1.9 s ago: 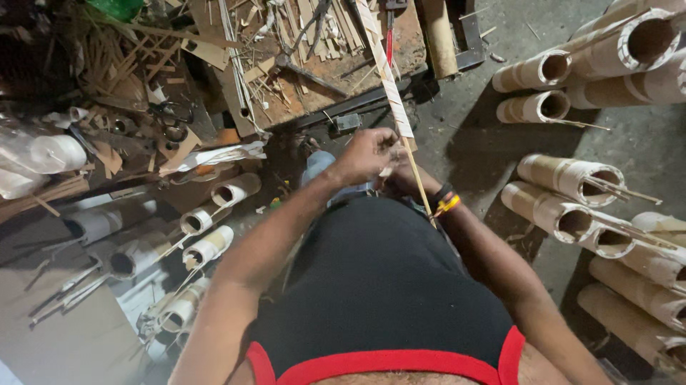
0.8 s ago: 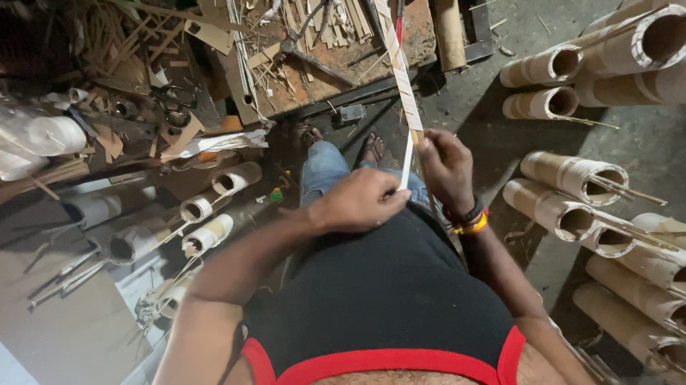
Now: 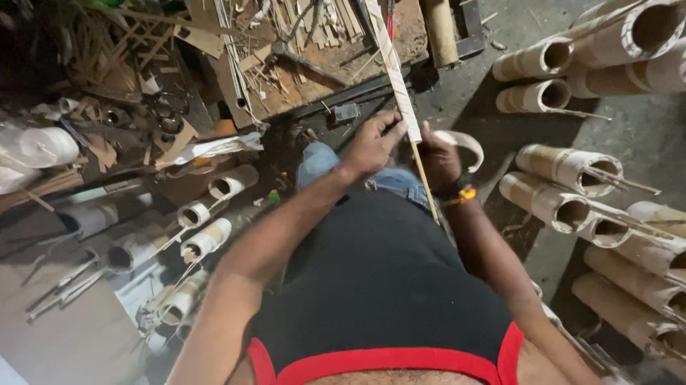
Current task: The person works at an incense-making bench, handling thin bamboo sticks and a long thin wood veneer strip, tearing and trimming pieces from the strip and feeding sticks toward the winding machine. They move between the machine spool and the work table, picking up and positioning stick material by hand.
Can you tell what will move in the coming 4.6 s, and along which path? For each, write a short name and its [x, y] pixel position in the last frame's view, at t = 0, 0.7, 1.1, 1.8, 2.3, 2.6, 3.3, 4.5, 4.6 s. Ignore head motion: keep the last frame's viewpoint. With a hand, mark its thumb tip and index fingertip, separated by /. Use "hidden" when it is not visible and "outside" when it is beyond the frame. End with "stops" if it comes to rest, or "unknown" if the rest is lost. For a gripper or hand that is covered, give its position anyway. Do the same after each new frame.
long paper-wrapped strip: [403, 102] [403, 108] [402, 106] [403, 110] [400, 112] [406, 113] [402, 119] [408, 122] [408, 123]
white paper tape: [463, 141] [396, 155] [398, 165] [447, 138] [396, 173] [405, 164] [403, 153] [415, 165] [414, 170]
left hand: [408, 124]/[415, 126] [394, 164]/[392, 162] [393, 190]/[386, 191] [410, 131]/[414, 135] [408, 160]/[400, 163] [405, 180]/[395, 180] [405, 163]/[404, 147] [415, 176]/[413, 154] [419, 174]/[424, 159]
right hand: [418, 133]/[408, 143] [426, 146]/[418, 144] [418, 150]/[415, 137] [420, 136]/[404, 144] [409, 169]/[402, 158] [414, 169]/[424, 152] [412, 159]/[410, 171] [417, 170]/[410, 172] [415, 176]/[405, 178]

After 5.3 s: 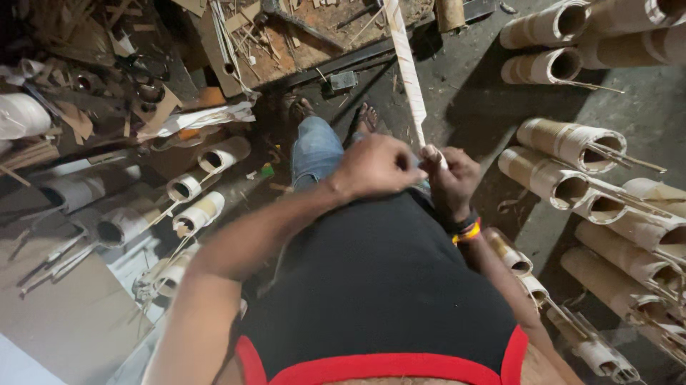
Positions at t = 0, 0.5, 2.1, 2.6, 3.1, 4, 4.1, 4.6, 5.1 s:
long paper-wrapped strip: [415, 98] [413, 99] hidden outside [418, 29] [399, 104] [399, 104] [402, 104] [404, 108]
white paper tape: [437, 157] [412, 155] hidden hidden [418, 147] [400, 159] [400, 160] [402, 160] [413, 160]
left hand: [416, 175]/[404, 170] [413, 161]/[411, 152] outside outside [239, 67]/[252, 20] [384, 168]/[396, 165] [385, 168]/[393, 165] [387, 174]/[391, 173] [395, 173]/[400, 161]
right hand: [433, 149]/[431, 160] [418, 159]/[408, 156] unknown

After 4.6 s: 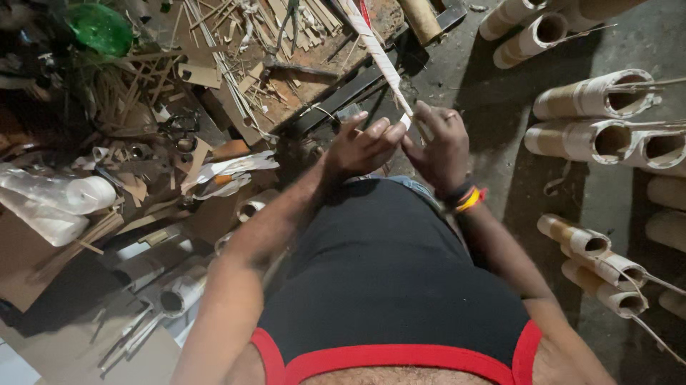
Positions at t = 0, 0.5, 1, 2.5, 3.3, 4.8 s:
long paper-wrapped strip: [389, 73] [391, 73] [396, 92] [415, 75] outside outside
left hand: [395, 141]/[398, 137] [401, 132]/[401, 118] [409, 124]/[407, 122] [306, 152]/[304, 149] [308, 134]/[299, 133] [296, 155]/[291, 155]
right hand: [411, 135]/[422, 110] [421, 123]/[420, 122] [413, 126]/[404, 132] [437, 117]/[429, 140] [447, 86]/[446, 105] [454, 101]/[444, 114]

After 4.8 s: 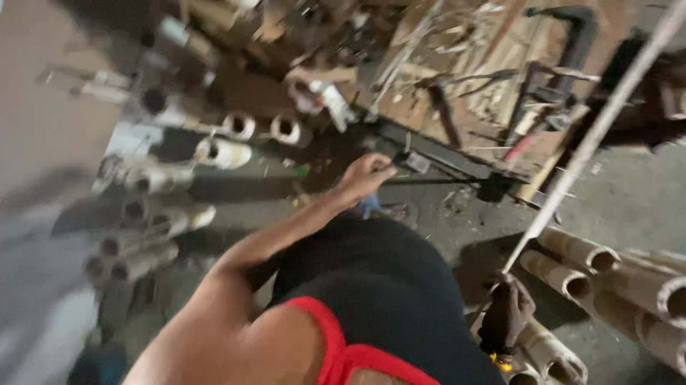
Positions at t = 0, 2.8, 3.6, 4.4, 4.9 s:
long paper-wrapped strip: [584, 155] [593, 129] [592, 100] [585, 100] [586, 97]
metal hammer: [444, 112] [444, 112] [443, 105] outside outside
left hand: [392, 171]/[386, 163] [551, 23]/outside [471, 78]/[465, 94] outside outside
right hand: [515, 281]/[497, 276] [623, 94]/[600, 98] [595, 110]/[579, 108] [596, 93]/[577, 91] [594, 92]/[577, 90]

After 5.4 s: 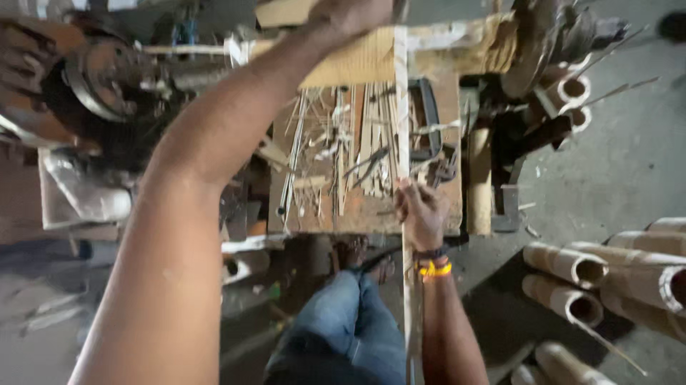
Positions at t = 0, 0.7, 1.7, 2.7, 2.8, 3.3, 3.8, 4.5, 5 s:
long paper-wrapped strip: [405, 187] [406, 194] [406, 199] [409, 196] [410, 195] [410, 201] [411, 191] [412, 197] [414, 200]
metal hammer: [370, 16] [370, 9] [399, 20] [396, 10] [399, 8] [394, 15] [390, 1] outside [399, 3]
left hand: [403, 9]/[399, 23] outside/[400, 10] [399, 13]/[396, 23] outside/[400, 9] [403, 13]/[393, 37] outside/[401, 16] [395, 5]/[386, 22] [406, 0]/[388, 18] [410, 4]/[401, 24]
right hand: [406, 184]/[397, 184] [408, 156]/[397, 159] [408, 120]/[397, 125] [405, 87]/[394, 97] [408, 84]/[398, 95] [406, 66]/[398, 78] [406, 53]/[403, 64] [409, 43]/[415, 64] [406, 33]/[414, 61]

